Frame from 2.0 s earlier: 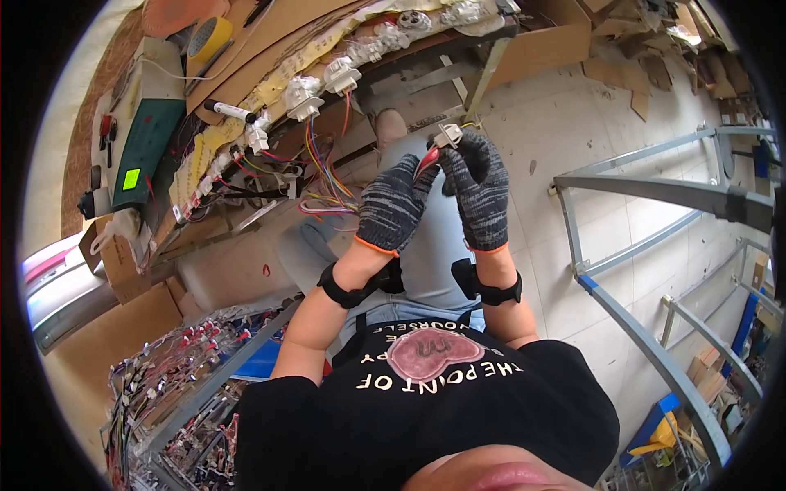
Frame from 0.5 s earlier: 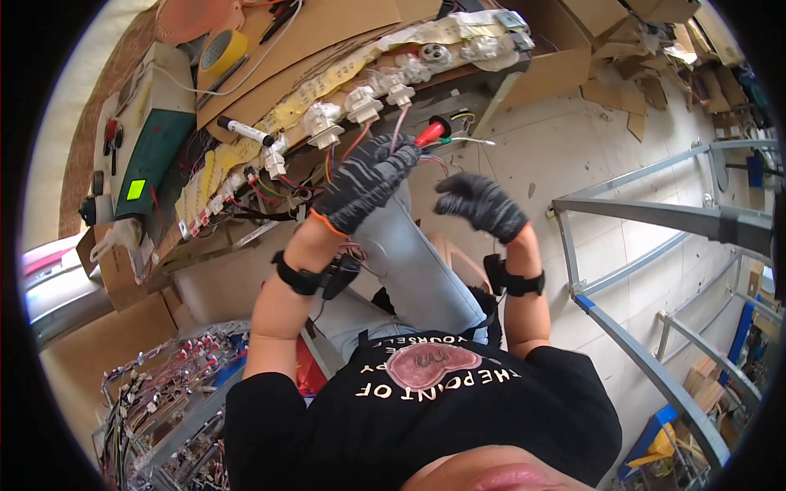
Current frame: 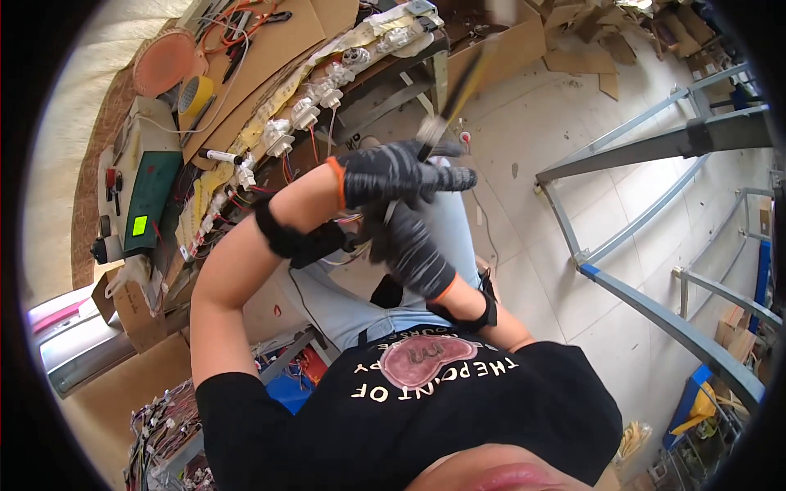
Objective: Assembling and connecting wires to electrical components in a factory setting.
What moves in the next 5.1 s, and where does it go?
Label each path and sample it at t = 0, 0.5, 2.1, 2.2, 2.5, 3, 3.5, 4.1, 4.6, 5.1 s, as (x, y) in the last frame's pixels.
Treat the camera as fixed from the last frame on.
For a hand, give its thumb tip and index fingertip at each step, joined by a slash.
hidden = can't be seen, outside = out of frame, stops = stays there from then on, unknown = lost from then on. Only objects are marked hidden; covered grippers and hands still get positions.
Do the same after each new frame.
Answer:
wire harness with black sleeve and white connectors: (411, 166) (411, 200) (371, 264) (375, 269) (425, 231) (433, 203) (430, 219) (426, 182) (420, 174) (410, 157)
left hand: (460, 178)/(455, 158) (445, 208)/(465, 179) (388, 254)/(399, 256) (390, 243)/(407, 242) (445, 235)/(453, 234) (457, 220)/(465, 200) (450, 221)/(457, 204) (440, 192)/(445, 185) (439, 180)/(438, 163) (433, 160)/(439, 150)
right hand: (378, 228)/(373, 217) (426, 270)/(415, 260) (526, 203)/(497, 202) (482, 219)/(463, 224) (399, 290)/(390, 279) (474, 187)/(437, 177) (473, 84)/(459, 78) (461, 47)/(456, 52) (456, 38)/(449, 49) (416, 76)/(403, 69)

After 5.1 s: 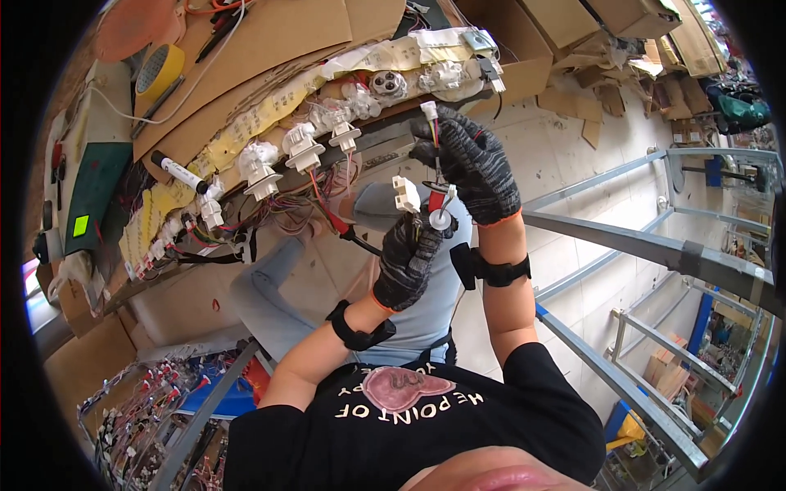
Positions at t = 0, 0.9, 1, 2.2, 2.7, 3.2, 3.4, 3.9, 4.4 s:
wire harness with black sleeve and white connectors: (415, 223) (395, 204) (395, 203) (405, 193) (409, 184) (399, 172) (393, 160) (411, 188) (421, 179)
left hand: (438, 229)/(445, 217) (422, 207)/(419, 193) (422, 204)/(420, 190) (421, 186)/(416, 174) (429, 186)/(422, 182) (413, 200)/(412, 184) (396, 192)/(392, 173) (420, 200)/(419, 184) (428, 203)/(430, 190)
right hand: (447, 131)/(431, 112) (472, 103)/(460, 99) (472, 102)/(461, 98) (448, 118)/(439, 103) (443, 99)/(440, 105) (411, 148)/(413, 143) (396, 125)/(392, 126) (452, 108)/(445, 90) (421, 87)/(417, 61)

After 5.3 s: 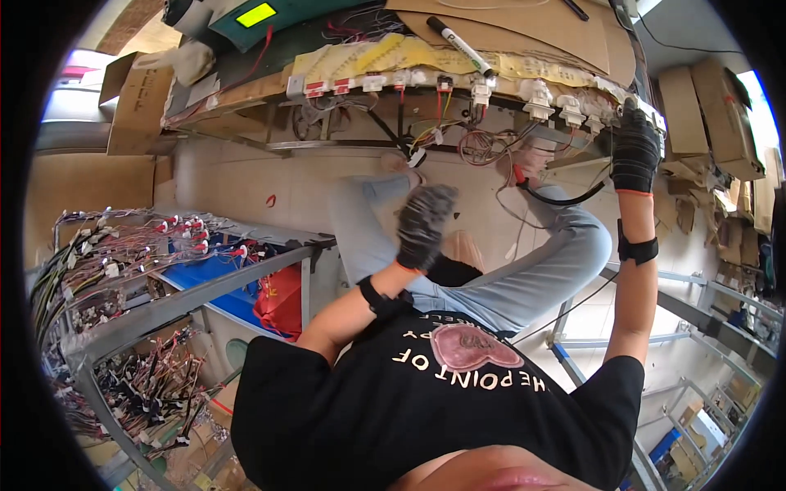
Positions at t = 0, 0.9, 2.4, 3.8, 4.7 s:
wire harness with black sleeve and white connectors: (559, 200) (560, 196) (541, 183) (516, 178) (534, 176)
left hand: (451, 203)/(455, 192) (442, 128)/(437, 126) (386, 135)/(384, 129) (385, 99)/(381, 97) (385, 94)/(392, 100)
right hand: (627, 124)/(632, 104) (615, 128)/(633, 104) (635, 133)/(636, 108) (598, 173)/(607, 146) (468, 158)/(477, 137)

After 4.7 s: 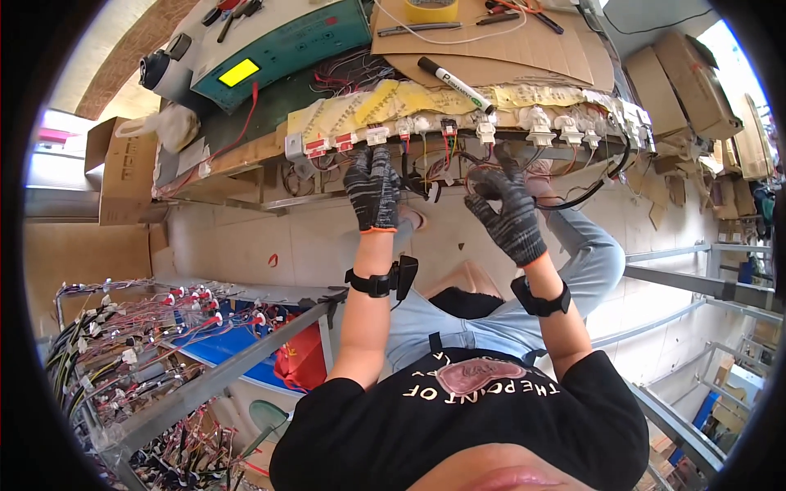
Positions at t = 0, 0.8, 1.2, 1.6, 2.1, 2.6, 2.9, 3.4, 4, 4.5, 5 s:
wire harness with black sleeve and white connectors: (540, 203) (498, 187) stops
right hand: (474, 198)/(478, 176) (500, 159)/(493, 150) stops

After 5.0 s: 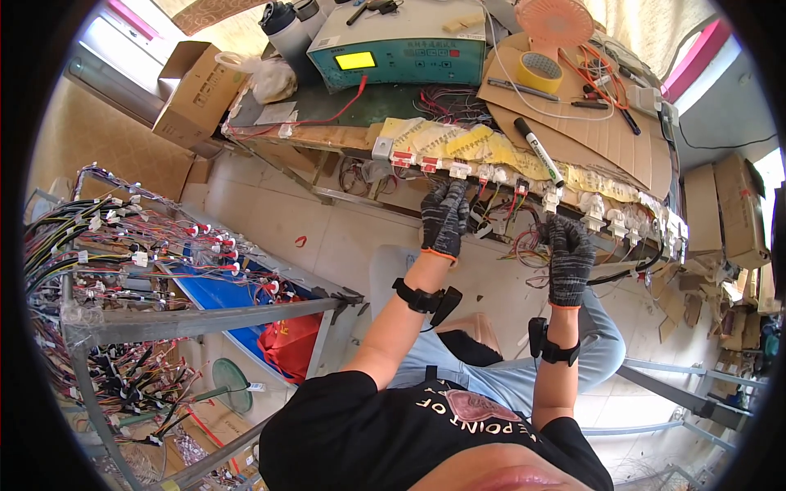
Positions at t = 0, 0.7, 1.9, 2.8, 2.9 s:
wire harness with black sleeve and white connectors: (547, 254) (558, 250) (564, 276) stops
right hand: (554, 228)/(552, 223) (560, 233)/(563, 226) (666, 251)/(657, 250) (667, 256)/(663, 255) (667, 255)/(663, 255)

